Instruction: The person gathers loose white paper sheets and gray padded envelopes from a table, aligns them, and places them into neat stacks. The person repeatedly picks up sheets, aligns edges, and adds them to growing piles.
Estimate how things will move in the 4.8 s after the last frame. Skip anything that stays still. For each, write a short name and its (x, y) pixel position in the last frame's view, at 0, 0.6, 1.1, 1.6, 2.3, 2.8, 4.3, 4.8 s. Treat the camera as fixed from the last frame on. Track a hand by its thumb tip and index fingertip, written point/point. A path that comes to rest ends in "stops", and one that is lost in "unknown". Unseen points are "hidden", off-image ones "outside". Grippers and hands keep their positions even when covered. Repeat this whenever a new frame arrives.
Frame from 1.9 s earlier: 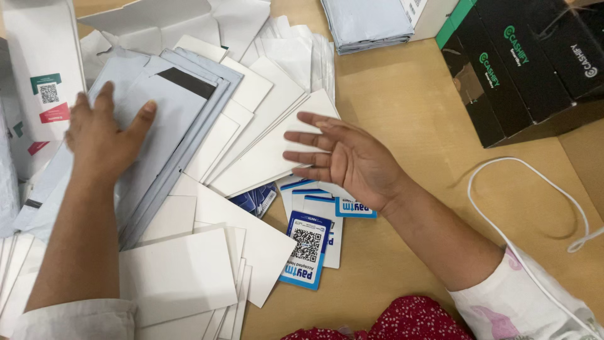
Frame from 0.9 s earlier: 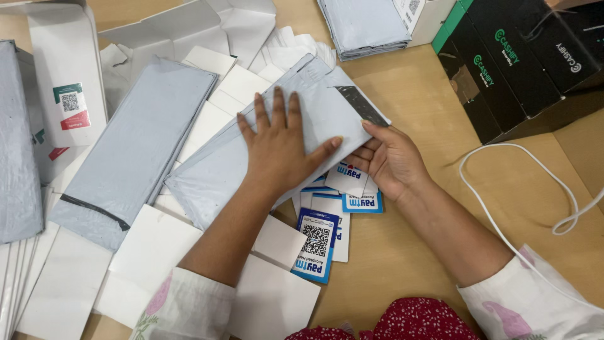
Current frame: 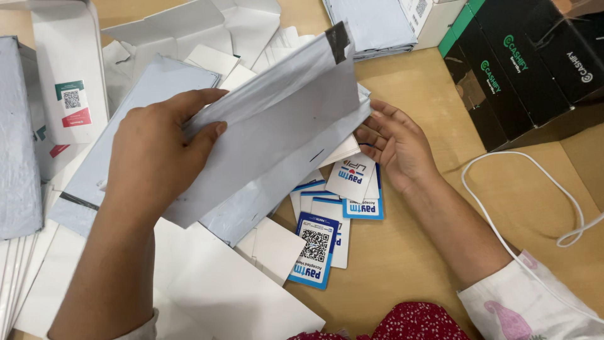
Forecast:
bundle of gray padded envelopes: (269, 142) (283, 140) (270, 140) (273, 140) (302, 143) (323, 149) (324, 129) (296, 65)
left hand: (223, 125)/(223, 89) (307, 208)/(302, 159) (214, 140)/(238, 108) (203, 125)/(221, 97) (224, 131)/(246, 104) (299, 203)/(323, 167) (244, 148)/(214, 123) (183, 90)/(102, 36)
right hand: (379, 112)/(372, 101) (382, 114)/(367, 115) (379, 91)/(385, 77) (364, 106)/(370, 89) (413, 98)/(410, 52) (422, 78)/(392, 73) (406, 91)/(410, 85) (423, 57)/(443, 21)

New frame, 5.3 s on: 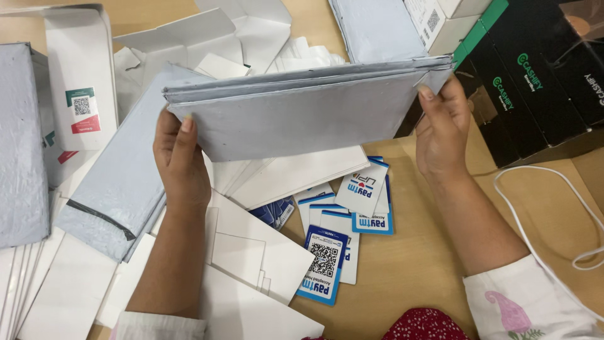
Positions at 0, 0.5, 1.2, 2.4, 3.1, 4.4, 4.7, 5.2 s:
bundle of gray padded envelopes: (307, 111) (311, 117) (308, 118) (285, 79) (367, 46) (364, 16) stops
left hand: (195, 118)/(186, 94) (217, 118)/(212, 108) (258, 129)/(227, 90) (241, 80)/(236, 92) (352, 89)/(326, 59) (351, 26)/(328, 13) (356, 32)/(324, 21) (361, 33)/(325, 21)
right hand: (426, 91)/(426, 66) (428, 88)/(423, 80) (426, 89)/(415, 91) (352, 136)/(346, 101) (434, 79)/(388, 73) (438, 48)/(404, 51) (437, 48)/(407, 50) (434, 48)/(409, 49)

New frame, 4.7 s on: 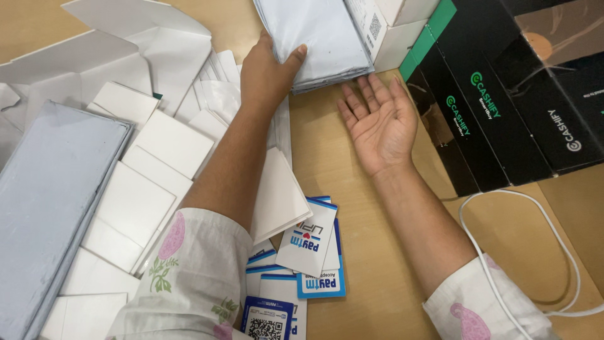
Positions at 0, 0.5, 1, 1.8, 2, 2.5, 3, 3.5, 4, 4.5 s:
bundle of gray padded envelopes: (311, 33) (314, 31) (314, 31) (314, 27) (314, 27) (315, 23) (308, 28) (315, 67) stops
gray envelopes with black strip: (49, 217) (49, 217) (49, 217) (49, 217) (49, 217) (49, 217) (49, 217) (70, 199) (166, 183) (219, 188)
left hand: (304, 50)/(266, 34) (310, 52)/(267, 34) (334, 65)/(283, 17) (332, 87)/(299, 30) (331, 85)/(299, 28) (334, 77)/(342, 38) (346, 106)/(343, 61) (99, 196)/(62, 172) (195, 254)/(142, 195) (193, 216)/(154, 175)
right hand: (398, 80)/(366, 72) (394, 81)/(368, 71) (388, 81)/(377, 66) (315, 122)/(345, 72) (316, 123)/(344, 74) (318, 133)/(346, 74) (350, 112)/(351, 84) (268, 279)/(261, 235) (278, 251)/(285, 194) (303, 218)/(321, 162)

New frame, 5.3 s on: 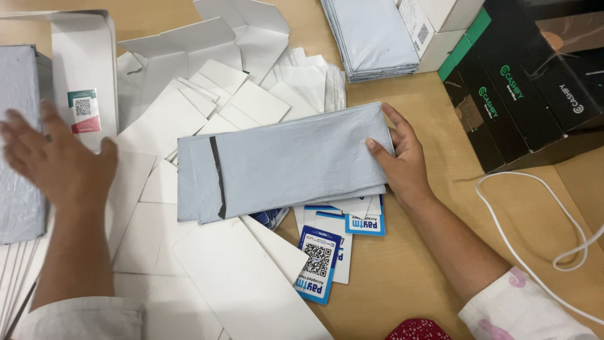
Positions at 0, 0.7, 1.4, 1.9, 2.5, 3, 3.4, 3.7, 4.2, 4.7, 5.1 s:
gray envelopes with black strip: (286, 162) (286, 162) (290, 127) (278, 133) (280, 128) (283, 157) (300, 147) (311, 110) (298, 98) (287, 98) (289, 109)
gray padded envelope with torn spot: (21, 142) (124, 121) (295, 185) (286, 174) (288, 161) (288, 167) (302, 155) (314, 129) (298, 135) (289, 134) (295, 147)
left hand: (108, 142)/(47, 110) (118, 160)/(139, 126) (248, 225)/(292, 198) (240, 209)/(281, 182) (289, 212)/(278, 165) (232, 165)/(190, 127) (208, 156)/(160, 117) (211, 151)/(181, 117) (202, 147)/(137, 108) (202, 151)/(159, 113) (198, 149)/(184, 152)
right hand: (366, 142)/(383, 105) (367, 140)/(382, 104) (441, 117)/(412, 92) (379, 126)/(361, 119) (374, 133)/(385, 106) (364, 140)/(373, 116) (385, 122)/(382, 114) (414, 111)/(422, 92) (393, 119)/(419, 80) (418, 116)/(398, 97) (424, 116)/(407, 104)

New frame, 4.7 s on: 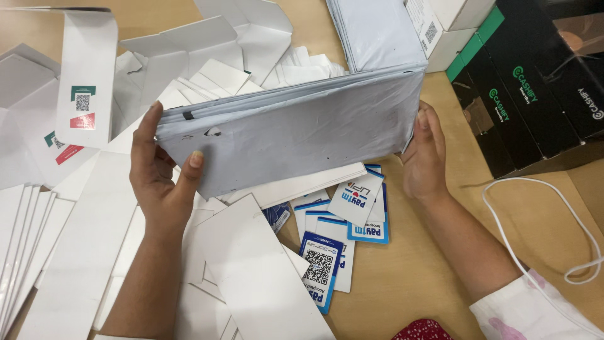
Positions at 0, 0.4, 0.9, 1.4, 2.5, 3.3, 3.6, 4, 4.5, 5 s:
gray envelopes with black strip: (291, 97) (294, 109) (311, 122) (300, 105) (293, 106) (335, 87) (363, 38) (373, 15) (368, 22) (373, 20)
gray padded envelope with torn spot: (293, 135) (298, 149) (306, 153) (300, 148) (293, 150) (338, 82) (364, 36) (374, 10) (369, 17) (373, 16)
left hand: (204, 151)/(161, 112) (200, 149)/(186, 152) (185, 143)/(182, 142) (170, 134)/(188, 131) (167, 137)/(187, 140) (369, 142)/(337, 124) (363, 86)/(344, 66) (348, 24)/(347, 16) (344, 25)/(345, 18) (352, 29)/(337, 25)
right hand: (426, 118)/(405, 99) (432, 118)/(413, 106) (430, 123)/(417, 106) (417, 125)/(399, 112) (386, 131)/(378, 123) (399, 119)/(382, 113) (409, 85)/(401, 80) (415, 56)/(414, 46) (425, 58)/(413, 51) (394, 66)/(420, 50)

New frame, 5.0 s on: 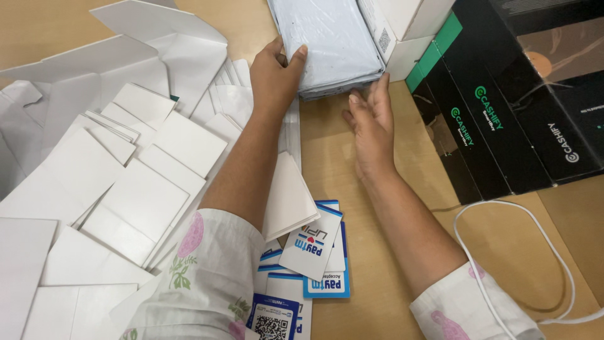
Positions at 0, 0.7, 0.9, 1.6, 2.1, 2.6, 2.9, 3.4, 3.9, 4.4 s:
gray envelopes with black strip: (327, 42) (325, 40) (325, 41) (323, 48) (329, 84) stops
gray padded envelope with torn spot: (327, 38) (325, 35) (325, 36) (322, 41) (328, 79) stops
long white paper sheet: hidden hidden hidden hidden outside (256, 246) (224, 196) (216, 205) (236, 203) (247, 210)
long glossy white paper sheet: (19, 274) (19, 274) (19, 274) (19, 274) (19, 274) (19, 274) (19, 274) (57, 292) (129, 237) (177, 211)
left hand: (307, 49)/(290, 41) (341, 100)/(306, 35) (342, 98)/(308, 34) (333, 108)/(316, 46) outside (237, 331)/(220, 235) (189, 299)/(153, 208) (131, 237)/(80, 204) (104, 190)/(82, 164) (226, 187)/(187, 137)
right hand: (356, 97)/(387, 73) (351, 101)/(385, 70) (352, 99)/(382, 68) (338, 106)/(352, 80) (286, 246)/(277, 204) (322, 223)/(302, 192) (306, 219)/(312, 175) (288, 224)/(311, 166) (303, 212)/(323, 156) (304, 209)/(332, 156)

